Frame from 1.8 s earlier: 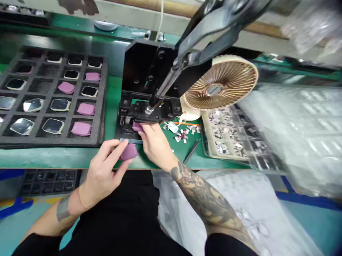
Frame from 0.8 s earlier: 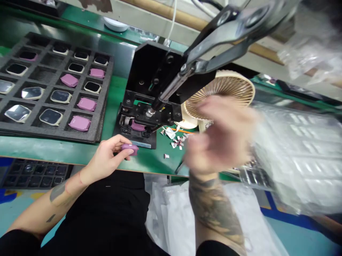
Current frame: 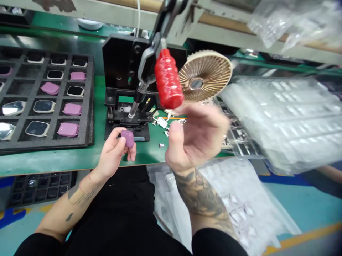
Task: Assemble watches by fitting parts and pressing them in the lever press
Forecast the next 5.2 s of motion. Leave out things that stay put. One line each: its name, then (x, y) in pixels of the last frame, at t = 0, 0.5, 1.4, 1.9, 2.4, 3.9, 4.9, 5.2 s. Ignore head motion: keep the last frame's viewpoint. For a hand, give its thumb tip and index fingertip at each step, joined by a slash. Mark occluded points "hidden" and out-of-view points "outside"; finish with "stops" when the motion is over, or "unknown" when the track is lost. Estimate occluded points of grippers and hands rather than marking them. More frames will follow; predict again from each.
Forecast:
purple watch case: (127, 138) (131, 142) (130, 140) (133, 144) (132, 141) (139, 147) (136, 143) (133, 140)
tiny watch button part: hidden hidden hidden hidden hidden hidden (157, 139) (142, 137)
left hand: (127, 134)/(128, 134) (131, 139)/(133, 139) (131, 139)/(132, 135) (134, 143)/(135, 137) (134, 143)/(133, 136) (143, 150)/(138, 142) (137, 143)/(135, 139) (133, 140)/(132, 138)
right hand: (175, 119)/(181, 102) (138, 143)/(134, 145) (136, 142)/(133, 144) (142, 146)/(137, 146) (141, 143)/(136, 143) (232, 131)/(239, 131) (159, 141)/(158, 138) (142, 135)/(143, 133)

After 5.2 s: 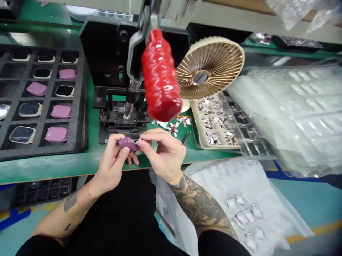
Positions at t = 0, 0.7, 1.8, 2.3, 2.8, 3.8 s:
purple watch case: (128, 144) (124, 143) (123, 146) (125, 149) (127, 152) (116, 151)
left hand: (128, 145)/(127, 142) (125, 144)/(125, 138) (123, 148)/(128, 133) unknown
right hand: (137, 140)/(138, 137) (137, 145)/(132, 135) (126, 148)/(129, 148) (209, 183)/(204, 179) (224, 180)/(223, 172) unknown

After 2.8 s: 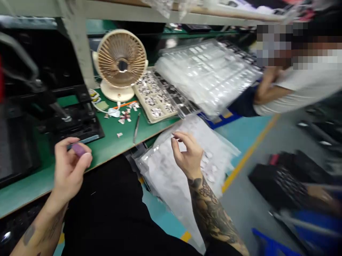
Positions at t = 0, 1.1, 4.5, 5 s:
purple watch case: (79, 150) (68, 154) hidden hidden
purple watch body with screen: outside outside (66, 152) (89, 143)
black tweezers: (136, 128) (136, 128) (143, 127) (109, 137)
left hand: (89, 154)/(80, 142) (73, 159)/(68, 144) (86, 126)/(85, 114) (95, 145)/(91, 133)

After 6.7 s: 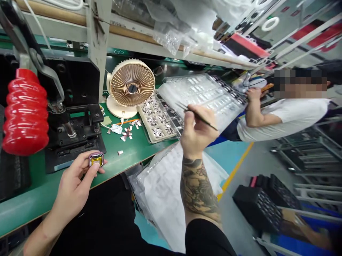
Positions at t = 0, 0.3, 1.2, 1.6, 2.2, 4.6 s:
purple watch body with screen: (96, 160) (90, 160) (98, 166) (102, 171) (94, 168) (92, 161)
black tweezers: (198, 116) (139, 138) (137, 141) stops
tiny watch button part: hidden hidden (112, 149) (102, 159) (98, 165) hidden
left hand: (99, 162)/(97, 152) (95, 163)/(94, 156) (101, 168)/(102, 165) (104, 174)/(109, 171) (101, 169)/(103, 165) (99, 164)/(90, 150)
right hand: (187, 113)/(186, 107) (143, 146)/(135, 141) (116, 149)/(110, 148) (104, 159)/(103, 159) (99, 165)/(101, 166) (194, 165)/(191, 158)

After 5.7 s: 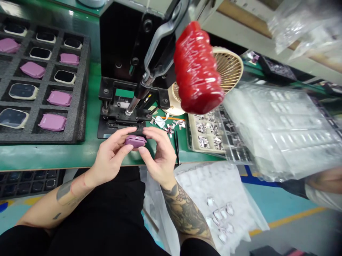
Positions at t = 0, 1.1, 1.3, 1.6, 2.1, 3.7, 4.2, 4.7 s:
purple watch case: hidden hidden (122, 123) (122, 123) (123, 121) (2, 67) outside outside
purple watch body with screen: (136, 142) (128, 141) (130, 136) (112, 145) (114, 143) hidden hidden hidden
press lever with red handle: (197, 69) (172, 85) hidden hidden hidden hidden (215, 88) (215, 88)
black tweezers: (177, 146) (177, 146) (177, 146) (177, 146) (177, 146) hidden hidden (189, 152)
purple watch back cover: (136, 139) (128, 140) (130, 134) (112, 143) (114, 141) hidden hidden hidden
left hand: (134, 144)/(137, 130) (134, 141)/(130, 132) (137, 142)/(131, 124) (121, 153)/(116, 139) (113, 148)/(118, 133) outside outside unknown

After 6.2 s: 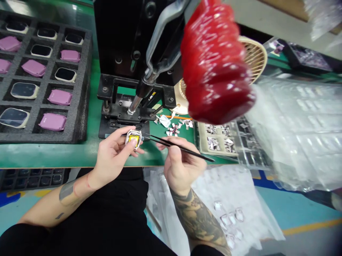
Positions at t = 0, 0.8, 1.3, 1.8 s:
silver watch body: (134, 139) (137, 145) (139, 146) (138, 150)
black tweezers: (181, 147) (226, 157) (188, 147) (188, 147)
left hand: (139, 140)/(137, 128) (145, 147)/(142, 141) (143, 151)/(139, 142) (145, 154)/(144, 148)
right hand: (169, 147)/(170, 141) (218, 145)/(216, 137) (217, 115)/(206, 111) (221, 115)/(217, 113)

